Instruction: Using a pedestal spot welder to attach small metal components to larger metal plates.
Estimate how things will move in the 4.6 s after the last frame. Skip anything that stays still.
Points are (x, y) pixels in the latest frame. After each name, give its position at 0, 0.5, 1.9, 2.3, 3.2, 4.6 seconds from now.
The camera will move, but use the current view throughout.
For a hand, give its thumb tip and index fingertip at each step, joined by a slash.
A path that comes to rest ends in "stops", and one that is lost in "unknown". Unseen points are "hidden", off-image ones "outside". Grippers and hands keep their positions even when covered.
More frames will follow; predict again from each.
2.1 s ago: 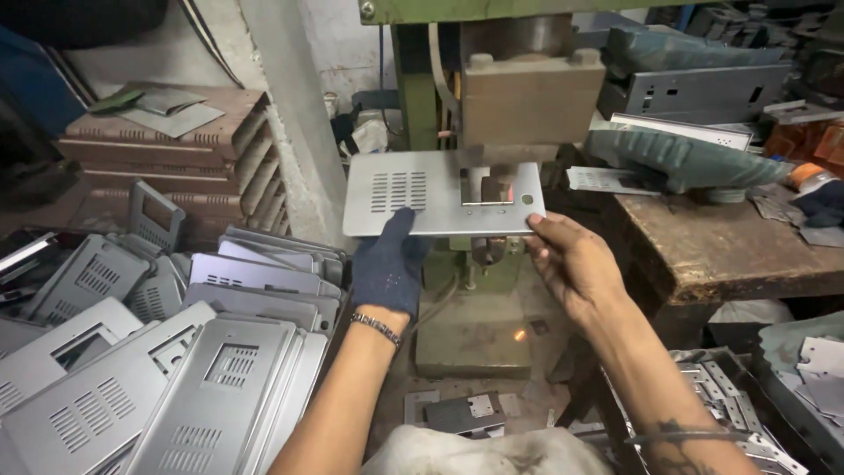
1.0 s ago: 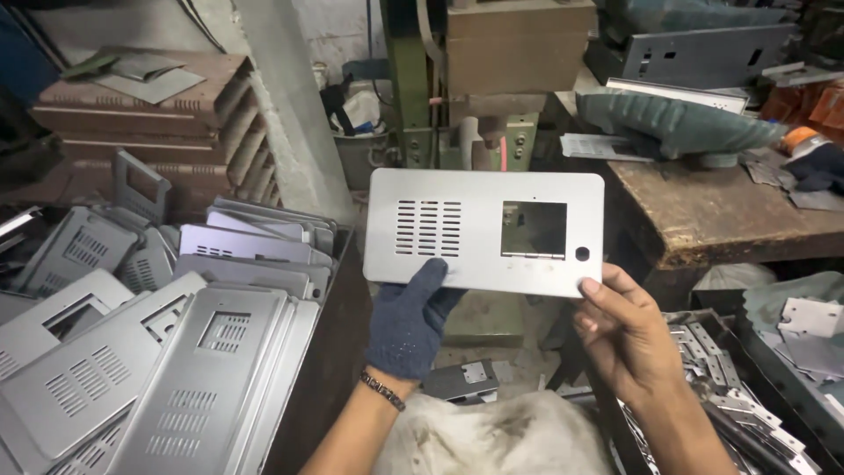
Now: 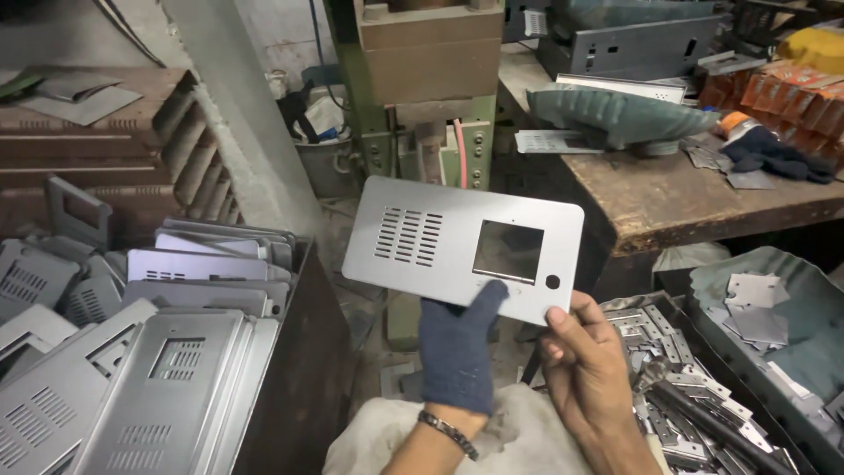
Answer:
vented metal plate with square cutout: (462, 248) (461, 235) hidden (590, 364) (628, 356) (484, 260)
small square metal flap: hidden hidden hidden hidden outside (484, 309)
left hand: (495, 285)/(472, 261) (476, 278)/(497, 282) unknown
right hand: (551, 313)/(554, 297) (552, 315)/(555, 301) outside outside outside (514, 299)/(542, 276)

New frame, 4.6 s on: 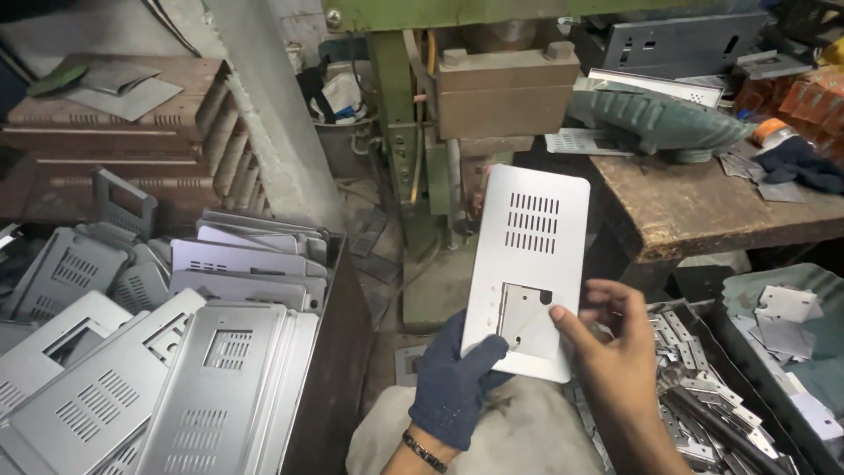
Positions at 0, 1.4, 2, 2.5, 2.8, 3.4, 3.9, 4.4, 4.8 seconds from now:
vented metal plate with square cutout: (527, 270) (521, 264) (524, 258) (535, 232) (499, 202) (493, 205) (495, 204) (490, 198) (486, 191)
small square metal flap: (526, 321) (514, 306) (518, 300) (535, 261) (504, 210) (500, 206) (499, 208) (497, 208) (491, 194)
left hand: (497, 341)/(493, 313) (477, 325)/(471, 307) (480, 317)/(477, 301) (503, 277)/(499, 271) (477, 226)/(477, 225) (472, 218)/(471, 212) (460, 234)/(468, 226) (458, 244)/(464, 230) (453, 225)/(456, 216)
right hand: (557, 312)/(586, 289) (552, 283)/(562, 270) (555, 279)/(566, 267) (573, 242)/(580, 234) (535, 183)/(550, 184) (522, 179)/(531, 179) (528, 180)/(530, 179) (523, 179)/(524, 174) (517, 167)/(530, 171)

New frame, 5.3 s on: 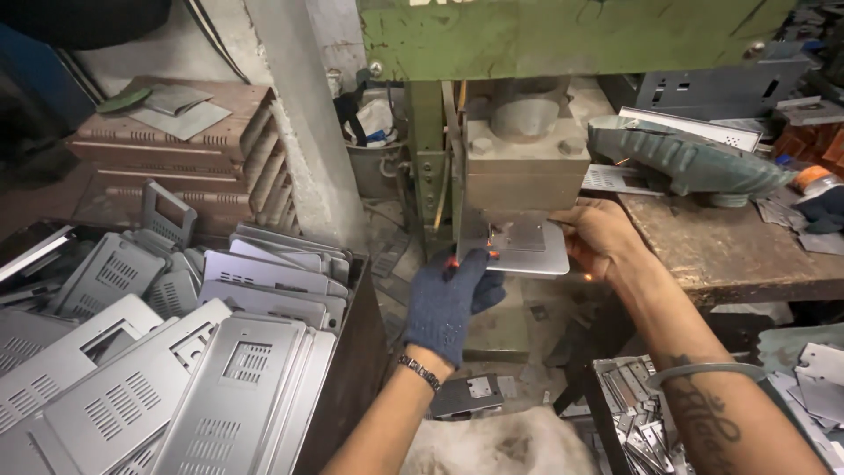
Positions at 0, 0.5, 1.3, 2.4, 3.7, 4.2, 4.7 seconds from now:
vented metal plate with square cutout: (514, 234) (513, 222) (516, 229) (559, 266) (221, 329) stops
small square metal flap: (520, 236) (517, 227) (520, 228) (546, 301) (202, 350) stops
vented metal plate with square cutout: (233, 400) (233, 400) (233, 400) (233, 400) (187, 418) (226, 304) (428, 352)
left hand: (479, 255)/(484, 254) (478, 261)/(479, 248) (476, 244)/(478, 240) (486, 327)/(495, 302) (267, 399)/(257, 393) (197, 293)/(225, 277) (418, 276)/(435, 296)
right hand: (550, 210)/(543, 205) (544, 200)/(552, 197) (548, 196)/(557, 196) (602, 273)/(594, 264) unknown

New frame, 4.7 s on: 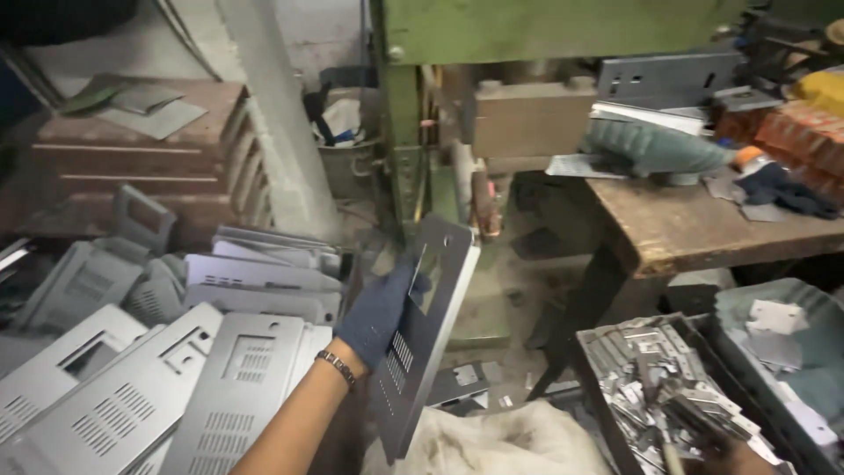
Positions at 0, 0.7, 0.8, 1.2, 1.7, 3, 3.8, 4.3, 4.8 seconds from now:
vented metal plate with square cutout: (422, 336) (507, 331) (518, 331) (539, 341) (536, 343) (500, 292) (462, 286) (462, 278) (458, 273)
small metal hinge: hidden (663, 375) (631, 359) (533, 323) (537, 322) (542, 299) (510, 301) (514, 299) (508, 291)
left hand: (405, 266)/(421, 285) (484, 271)/(489, 306) (497, 277)/(500, 311) (510, 293)/(507, 329) (514, 293)/(510, 324) (534, 371)/(529, 368) (464, 321)/(465, 302) (458, 312)/(463, 292) (452, 306)/(457, 288)
right hand: (692, 462)/(695, 442) (677, 387)/(679, 375) (644, 370)/(637, 361) (556, 341)/(553, 318) (555, 340)/(548, 315) (571, 314)/(565, 310) (564, 318)/(554, 306) (562, 314)/(549, 305) (560, 305)/(549, 295)

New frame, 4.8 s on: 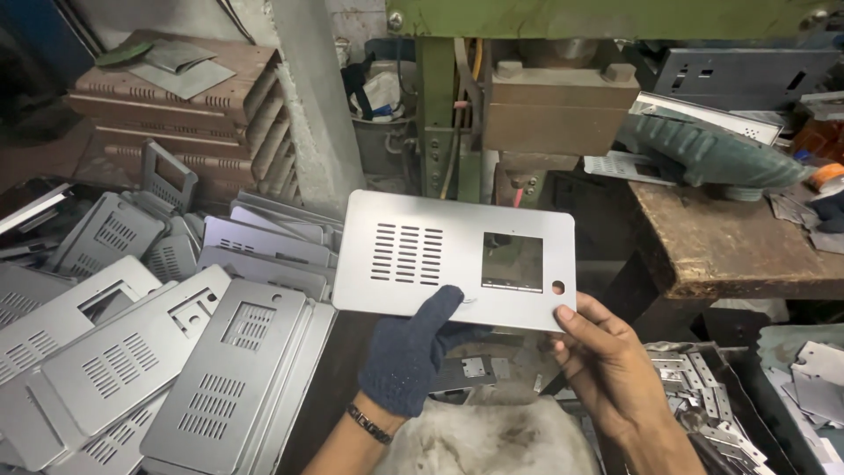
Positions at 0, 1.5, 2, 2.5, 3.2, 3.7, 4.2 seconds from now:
vented metal plate with square cutout: (456, 260) (463, 195) (464, 189) (461, 190) (466, 191) (464, 179) (469, 180)
small metal hinge: (510, 286) (512, 209) (512, 197) stops
left hand: (447, 293)/(457, 275) (456, 217)/(454, 202) (454, 201)/(457, 195) (452, 205)/(461, 200) (422, 209)/(417, 196) (424, 213)/(420, 195) (427, 218)/(424, 197)
right hand: (565, 309)/(556, 296) (563, 229)/(560, 224) (559, 207)/(560, 205) (561, 208)/(552, 209) (561, 207)/(558, 209) (557, 211)/(553, 201) (558, 216)/(556, 205)

